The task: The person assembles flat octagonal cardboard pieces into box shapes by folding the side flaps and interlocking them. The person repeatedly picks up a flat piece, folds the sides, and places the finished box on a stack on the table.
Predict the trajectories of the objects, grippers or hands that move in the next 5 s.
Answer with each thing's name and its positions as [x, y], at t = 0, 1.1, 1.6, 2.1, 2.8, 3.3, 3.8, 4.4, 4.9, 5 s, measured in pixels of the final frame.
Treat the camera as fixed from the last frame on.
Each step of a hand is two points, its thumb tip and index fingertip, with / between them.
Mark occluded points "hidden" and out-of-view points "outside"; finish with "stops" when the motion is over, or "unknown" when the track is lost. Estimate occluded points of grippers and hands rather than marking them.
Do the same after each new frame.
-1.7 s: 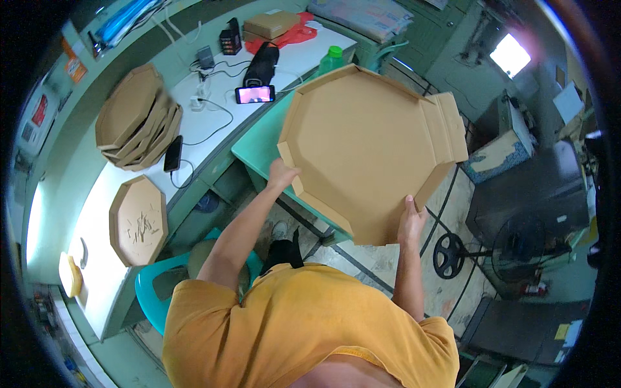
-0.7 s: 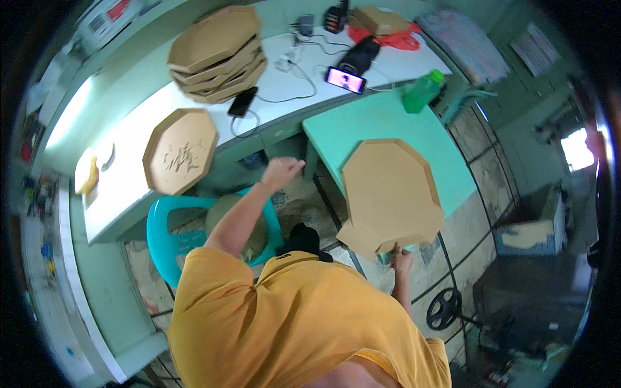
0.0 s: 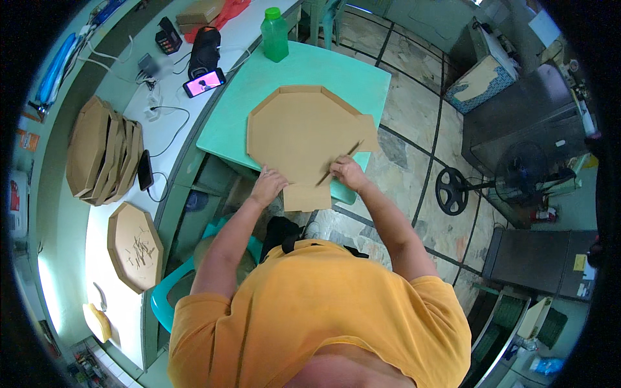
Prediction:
octagonal cardboard tray with folding flaps: [306, 139] [306, 132] [303, 132] [314, 116] [331, 111] [334, 134] [295, 144] [302, 147] [294, 154] [292, 154]
left hand: [286, 186]/[285, 182] [291, 181]/[288, 174] [294, 186]/[290, 180] [297, 174]/[297, 178] [275, 149]/[274, 142] [269, 149]/[274, 148] [230, 168]/[243, 168] [239, 162]/[249, 159] [236, 166]/[247, 160] [235, 170]/[245, 166]
right hand: [337, 175]/[334, 171] [319, 173]/[326, 167] [320, 183]/[321, 177] [317, 184]/[315, 177] [397, 145]/[396, 135] [388, 158]/[386, 152] [349, 158]/[347, 154] [356, 163]/[353, 160] [346, 165]/[341, 165] [344, 163]/[339, 163]

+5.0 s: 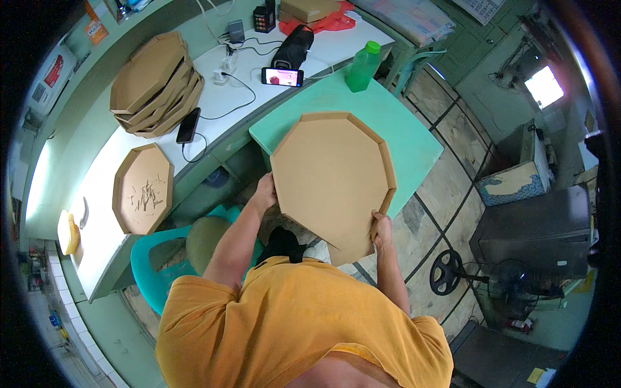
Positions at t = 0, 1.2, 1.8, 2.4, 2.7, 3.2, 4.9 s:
octagonal cardboard tray with folding flaps: [333, 181] [355, 176] [352, 173] [353, 168] [352, 170] [349, 168] [362, 177]
left hand: [275, 171]/[286, 171] [314, 207]/[315, 203] [309, 205]/[315, 200] [318, 198]/[315, 193] [317, 206]/[320, 197] [317, 209]/[316, 202] [300, 176]/[307, 176]
right hand: [373, 211]/[369, 208] [362, 227]/[361, 221] [347, 239]/[355, 218] [351, 214]/[356, 214] [344, 222]/[349, 215] [344, 222]/[347, 220] [406, 214]/[403, 209]

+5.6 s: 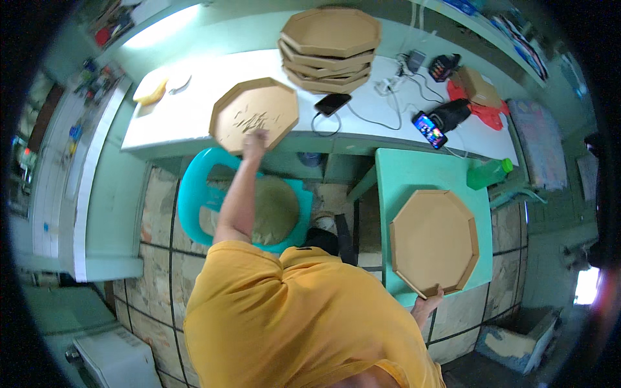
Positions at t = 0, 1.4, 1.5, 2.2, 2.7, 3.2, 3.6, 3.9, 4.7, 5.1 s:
octagonal cardboard tray with folding flaps: [434, 242] [421, 267] stops
octagonal cardboard tray: [331, 31] [453, 167] [455, 213] [433, 238] [433, 246] [432, 242] [432, 244] [432, 245] [460, 229] [439, 239]
left hand: [264, 135]/[266, 133] [396, 194]/[408, 197] [399, 226]/[412, 232] [413, 182]/[407, 183] [412, 204]/[411, 198] [410, 208]/[408, 196] [409, 211]/[407, 197] [409, 211]/[407, 197] [423, 197]/[424, 191] [411, 207]/[412, 198]
right hand: [441, 285]/[439, 280] [450, 292]/[446, 280] [457, 299]/[453, 282] [425, 285]/[434, 286] [435, 296]/[438, 294] [439, 292]/[439, 292] [437, 293]/[440, 293] [437, 293]/[439, 293] [448, 291]/[453, 295] [443, 290]/[440, 292]

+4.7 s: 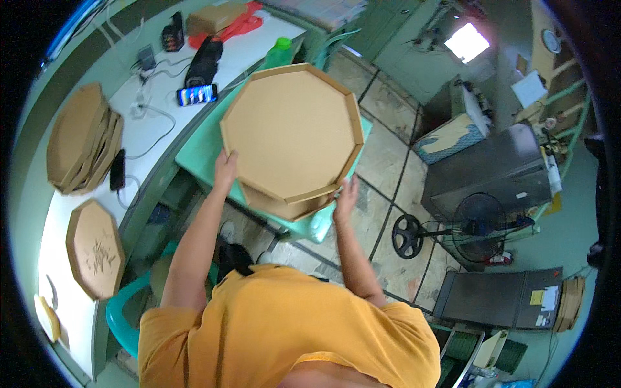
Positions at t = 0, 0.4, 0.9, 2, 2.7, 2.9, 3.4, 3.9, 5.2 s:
octagonal cardboard tray: [292, 132] [290, 155] [291, 163] [289, 165] [289, 165] [289, 165] [289, 165] hidden hidden
octagonal cardboard tray: [76, 134] [76, 134] [76, 134] [76, 134] [75, 132] [72, 131] [144, 116] [295, 154] [293, 159]
left hand: [236, 150]/[235, 143] [241, 164]/[236, 156] [248, 180]/[233, 162] [169, 148]/[159, 145] [69, 163]/[76, 167] [64, 157]/[70, 163] [112, 188]/[113, 181] [239, 163]/[232, 153] [241, 161]/[238, 165]
right hand: [342, 178]/[351, 174] [341, 177]/[341, 181] [344, 178]/[347, 178] [362, 176]/[370, 174] [387, 196]/[383, 195] [380, 187]/[375, 186] [346, 173]/[337, 172] [349, 168]/[347, 166] [347, 175]/[346, 174]

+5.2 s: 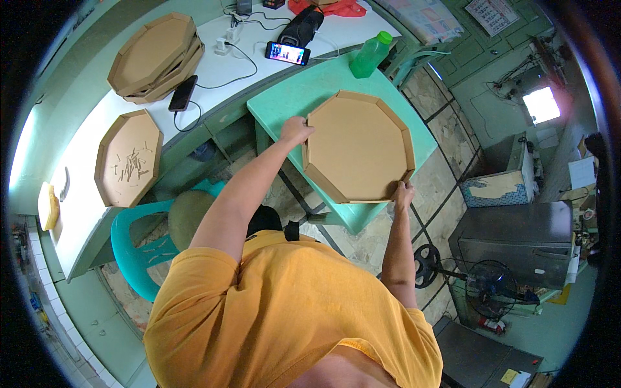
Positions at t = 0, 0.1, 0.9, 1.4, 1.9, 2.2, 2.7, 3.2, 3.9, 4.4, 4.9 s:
octagonal cardboard tray: [150, 52] [150, 52] [145, 45] [160, 29] [383, 96] [392, 136] [372, 142] [365, 140] [365, 141] [362, 147] [362, 147]
left hand: [312, 128]/[306, 130] [312, 129]/[308, 130] [145, 84]/[137, 99] [147, 79]/[148, 80] [289, 95]/[295, 93] [324, 110]/[317, 101] [318, 107]/[314, 100] [313, 105]/[313, 102] [312, 109]/[310, 104] [243, 91]/[243, 88] [139, 90]/[146, 100]
right hand: [401, 182]/[400, 180] [401, 181]/[401, 180] [435, 218]/[435, 218] [435, 171]/[434, 166] [431, 152]/[422, 141] [420, 177]/[430, 168] [416, 174]/[418, 166] [406, 180]/[408, 169] [407, 180]/[408, 171] [434, 207]/[432, 204] [442, 242]/[437, 243]

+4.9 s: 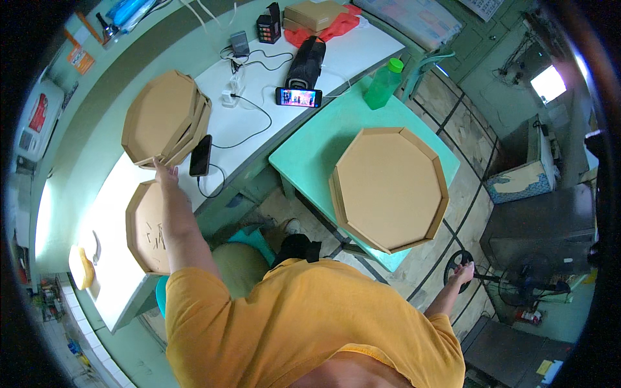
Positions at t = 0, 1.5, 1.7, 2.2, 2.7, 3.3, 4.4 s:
octagonal cardboard tray: [158, 116] [160, 117] [159, 110] [378, 109] [414, 172] [400, 181] [397, 182]
left hand: [154, 156]/[163, 163] [154, 154]/[157, 158] [156, 155]/[155, 157] [291, 128]/[290, 121] [355, 161]/[344, 147] [345, 160]/[335, 153] [341, 159]/[333, 149]
right hand: [473, 261]/[468, 263] [477, 236]/[473, 231] [479, 225]/[476, 219] [478, 197]/[467, 180] [461, 208]/[469, 196] [455, 198]/[454, 188] [450, 201]/[450, 192]

